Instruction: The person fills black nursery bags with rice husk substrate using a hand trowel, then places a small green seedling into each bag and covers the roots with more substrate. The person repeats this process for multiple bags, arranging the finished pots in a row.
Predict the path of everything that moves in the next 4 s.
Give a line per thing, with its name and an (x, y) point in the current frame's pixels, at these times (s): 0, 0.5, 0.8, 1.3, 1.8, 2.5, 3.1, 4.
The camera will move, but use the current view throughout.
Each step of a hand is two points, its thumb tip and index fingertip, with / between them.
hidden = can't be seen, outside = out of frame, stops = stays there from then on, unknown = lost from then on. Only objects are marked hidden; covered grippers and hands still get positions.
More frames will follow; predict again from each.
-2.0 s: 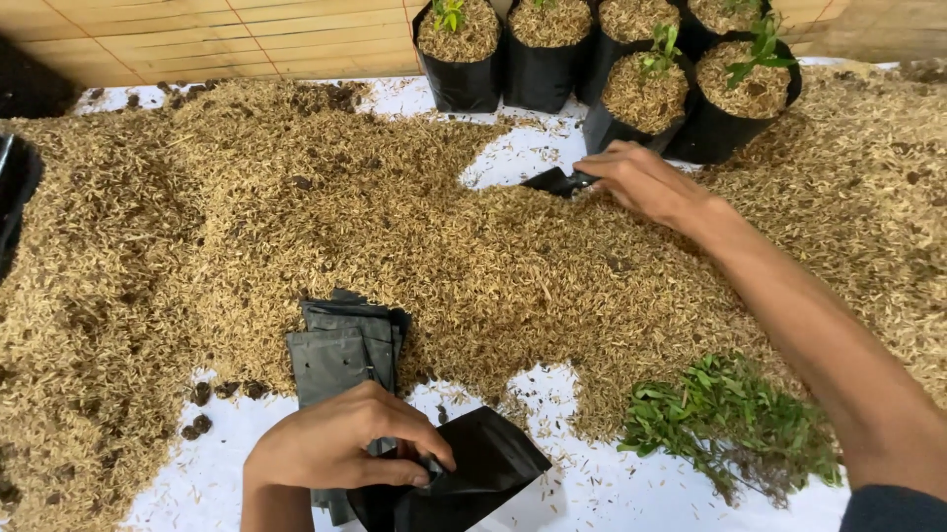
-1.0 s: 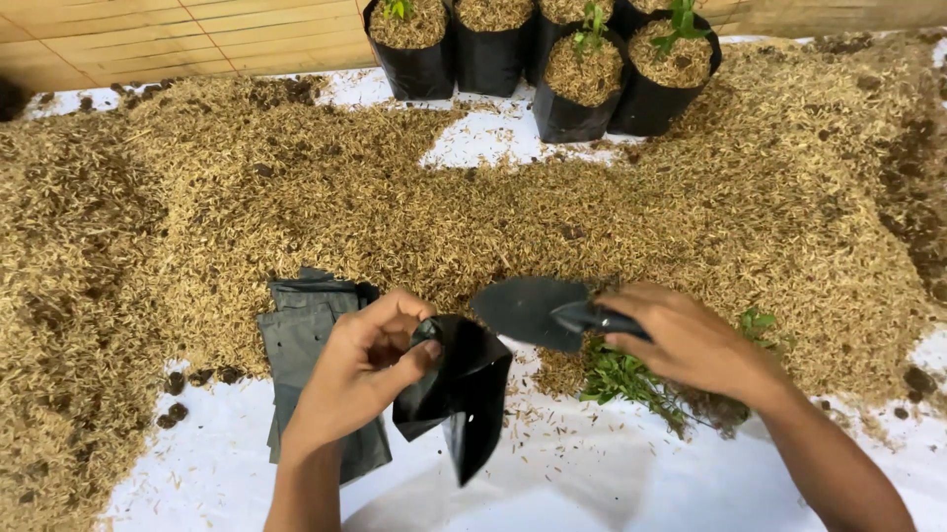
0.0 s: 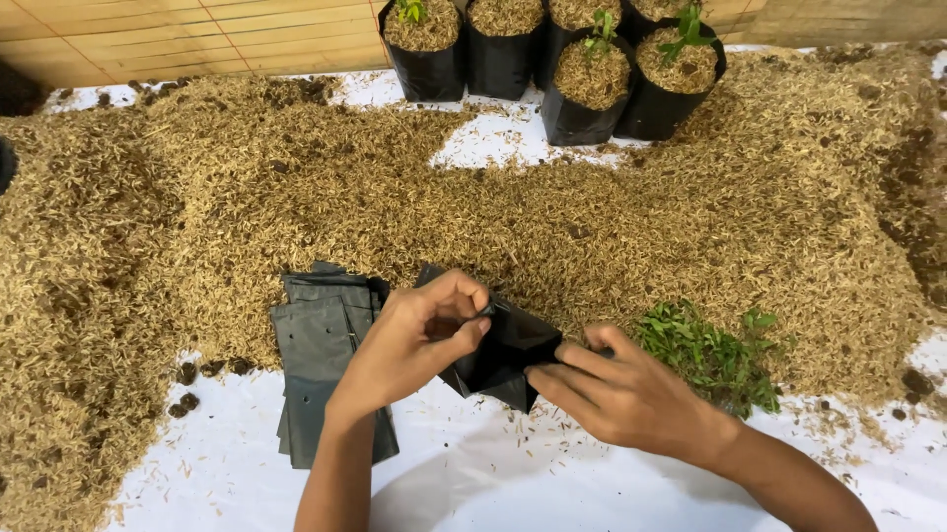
black hand trowel: (599, 352) (599, 352) (599, 352) (599, 352) (599, 352) (599, 352) (558, 354) (688, 165)
black plastic nursery bag: (500, 347) (497, 346) (496, 351) (487, 384) (510, 356) (520, 349) (490, 320) (507, 359)
left hand: (488, 325)/(481, 322) (446, 338)/(459, 319) (461, 331)/(476, 319) (441, 322)/(464, 311) (448, 331)/(464, 318) (468, 402)/(503, 342) (425, 347)/(422, 336) (445, 364)/(447, 356)
right hand: (556, 368)/(535, 368) (554, 384)/(540, 369) (542, 383)/(488, 364) (463, 364)/(473, 377) (502, 382)/(511, 387) (544, 401)/(525, 395) (566, 392)/(564, 341) (716, 174)/(724, 166)

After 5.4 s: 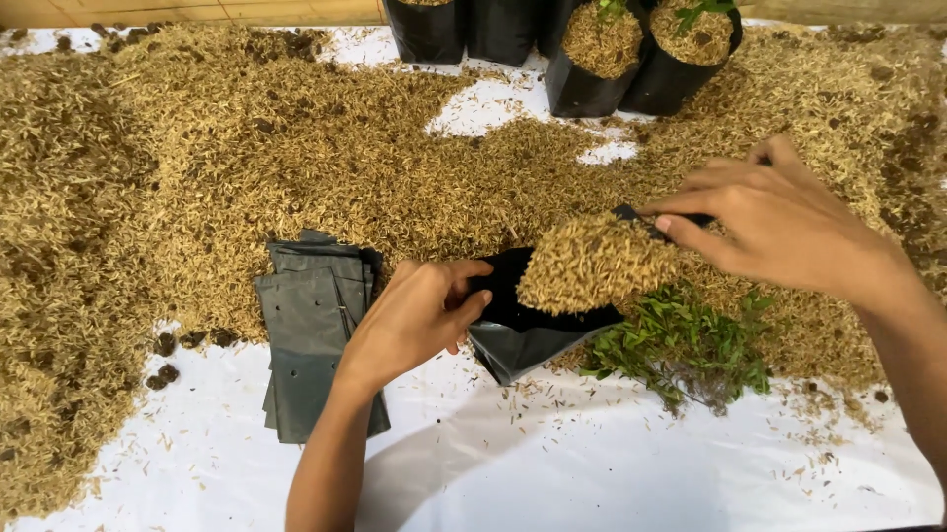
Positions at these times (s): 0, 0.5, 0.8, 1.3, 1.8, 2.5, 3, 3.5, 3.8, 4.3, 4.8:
black hand trowel: (639, 229) (623, 260) (683, 154) (637, 148) (563, 150) (630, 167) (601, 270) (700, 274) (605, 320) (569, 346) (554, 326)
black plastic nursery bag: (525, 322) (515, 322) (503, 305) (521, 324) (519, 326) (513, 310) (520, 317) (522, 317) (515, 337) stops
left hand: (488, 299)/(493, 272) (466, 332)/(464, 321) (491, 287)/(461, 231) (492, 341)/(503, 317) (470, 329)/(494, 298) (478, 271)/(475, 269) (474, 275)/(470, 280) (476, 311)/(486, 299) (497, 308)/(484, 309) (483, 313)/(490, 287) (479, 322)/(493, 292)
right hand: (658, 234)/(654, 205) (637, 248)/(660, 211) (707, 135)/(720, 113) (652, 151)/(662, 146) (574, 152)/(573, 143) (642, 168)/(636, 154) (627, 251)/(618, 228) (654, 297)/(674, 261) (585, 323)/(572, 308) (566, 352)/(555, 331) (559, 328)/(554, 318)

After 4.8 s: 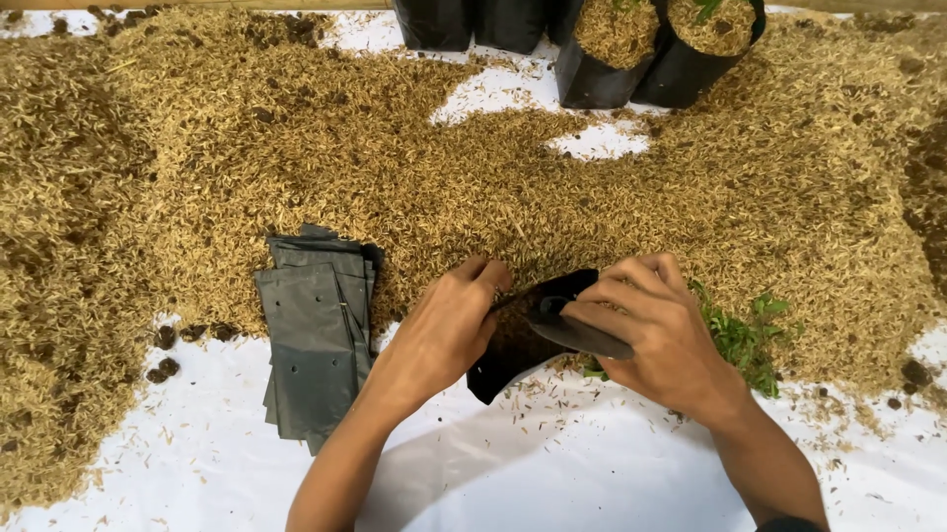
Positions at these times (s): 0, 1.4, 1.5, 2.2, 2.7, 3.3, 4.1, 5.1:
black hand trowel: (565, 327) (568, 353) (566, 363) (577, 359) (624, 104) (543, 130) (617, 143) (652, 303)
black plastic nursery bag: (521, 337) (529, 339) (529, 337) (533, 346) (540, 347) (540, 352) (545, 350) (552, 342)
left hand: (487, 320)/(502, 289) (503, 298)/(506, 286) (503, 300)/(506, 285) (498, 300)/(504, 286) (493, 304)/(497, 289) (496, 306)/(501, 288) (489, 321)/(496, 313) (502, 333)/(494, 310)
right hand: (570, 329)/(565, 318) (590, 353)/(560, 333) (563, 370)/(555, 338) (543, 356)/(551, 347) (655, 179)/(663, 115) (578, 155)/(569, 149) (643, 152)/(644, 156) (666, 288)/(726, 261)

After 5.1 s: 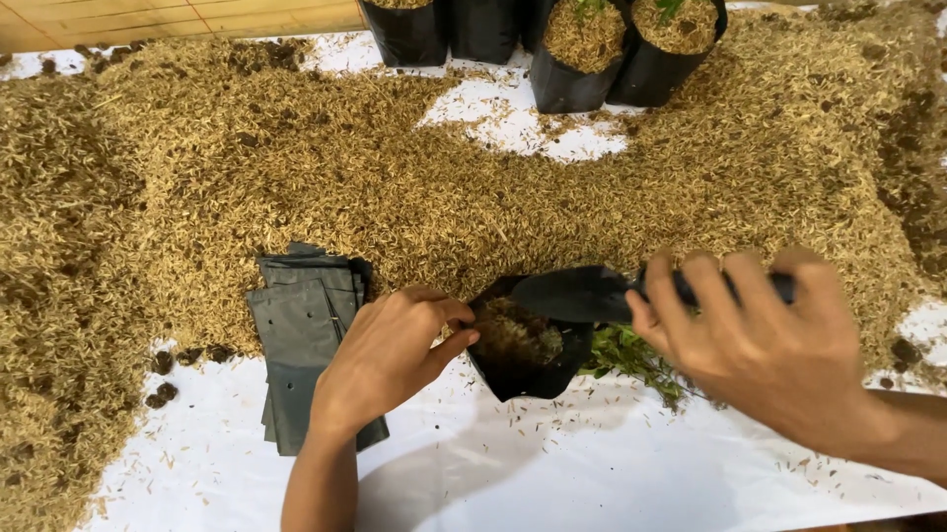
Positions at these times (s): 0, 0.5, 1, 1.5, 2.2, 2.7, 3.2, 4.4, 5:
black hand trowel: (614, 294) (645, 133) (503, 139) (488, 117) (618, 116) (562, 325) (559, 334) (562, 361) (559, 352)
black plastic nursery bag: (525, 340) (522, 341) (517, 341) (517, 339) (518, 347) stops
left hand: (476, 334)/(468, 313) (476, 341)/(467, 315) (470, 341)/(460, 324) (468, 339)/(471, 327) (468, 332)/(467, 312) (470, 326)/(467, 318) (474, 333)/(477, 315) (467, 402)/(477, 397) (473, 386)/(463, 399)
right hand: (626, 279)/(680, 248) (684, 117)/(697, 119) (514, 134)/(529, 145) (507, 108)/(528, 124) (634, 154)/(629, 126) (532, 327)/(522, 320) (538, 340)/(533, 322) (553, 376)/(537, 354) (555, 369)/(547, 337)

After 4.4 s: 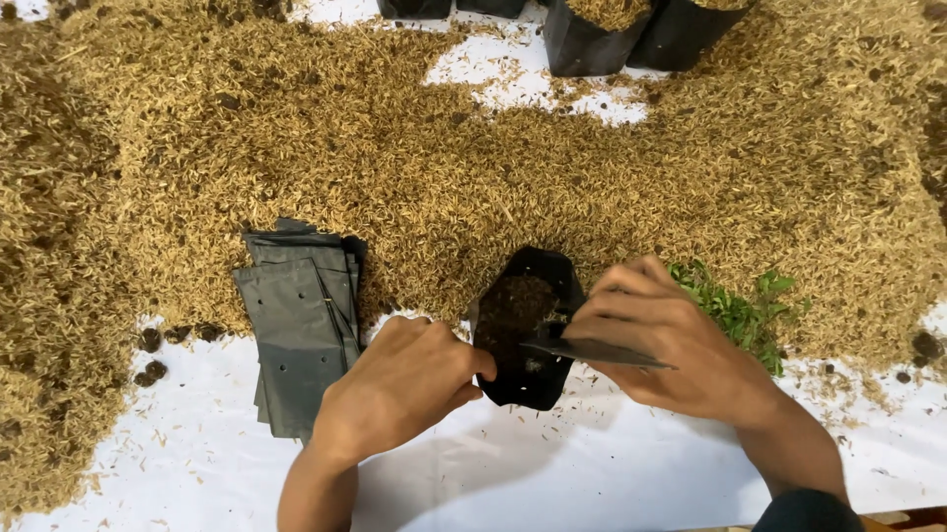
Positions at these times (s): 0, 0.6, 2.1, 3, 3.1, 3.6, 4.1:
black hand trowel: (580, 349) (576, 338) (583, 333) (674, 121) (655, 103) (614, 104) (551, 95)
left hand: (474, 385)/(484, 380) (481, 368)/(469, 381) (459, 361)/(463, 337) (468, 364)/(473, 332) (465, 364)/(475, 328) (464, 365)/(473, 329) (445, 357)/(476, 328)
right hand: (569, 364)/(553, 340) (571, 356)/(564, 322) (581, 336)/(560, 312) (711, 152)/(708, 119) (691, 155)/(701, 120) (651, 129)/(638, 100) (578, 111)/(571, 84)

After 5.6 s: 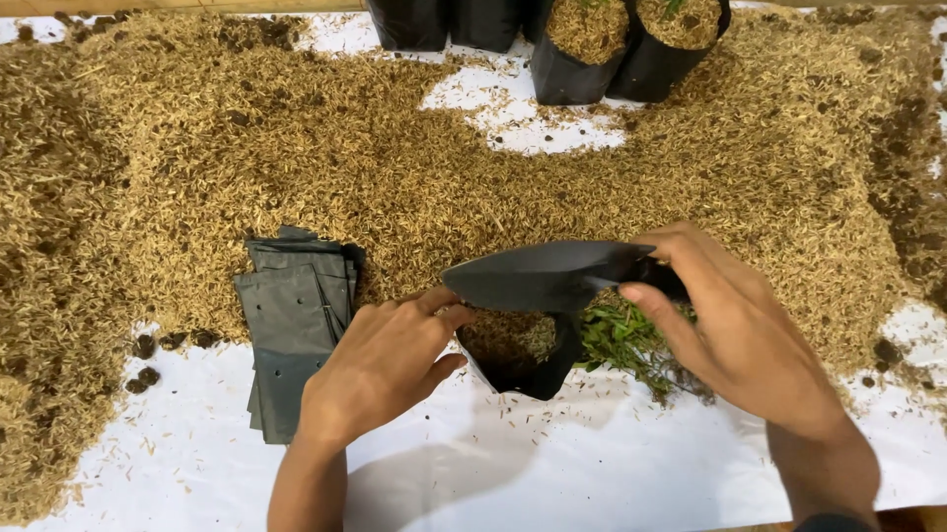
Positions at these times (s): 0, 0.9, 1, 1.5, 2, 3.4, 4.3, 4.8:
black hand trowel: (580, 276) (548, 305) (561, 313) (559, 316) (545, 354) (543, 333) (532, 340) (530, 331)
left hand: (458, 357)/(467, 319) (459, 357)/(459, 308) (462, 359)/(465, 299) (466, 361)/(467, 308) (424, 350)/(445, 360) (468, 367)/(479, 322) (463, 367)/(480, 306) (463, 367)/(472, 306)
right hand: (632, 293)/(622, 265) (570, 313)/(555, 296) (567, 310)/(558, 305) (560, 310)/(553, 311) (534, 361)/(531, 342) (555, 338)/(540, 319) (520, 349)/(519, 313) (520, 343)/(523, 305)

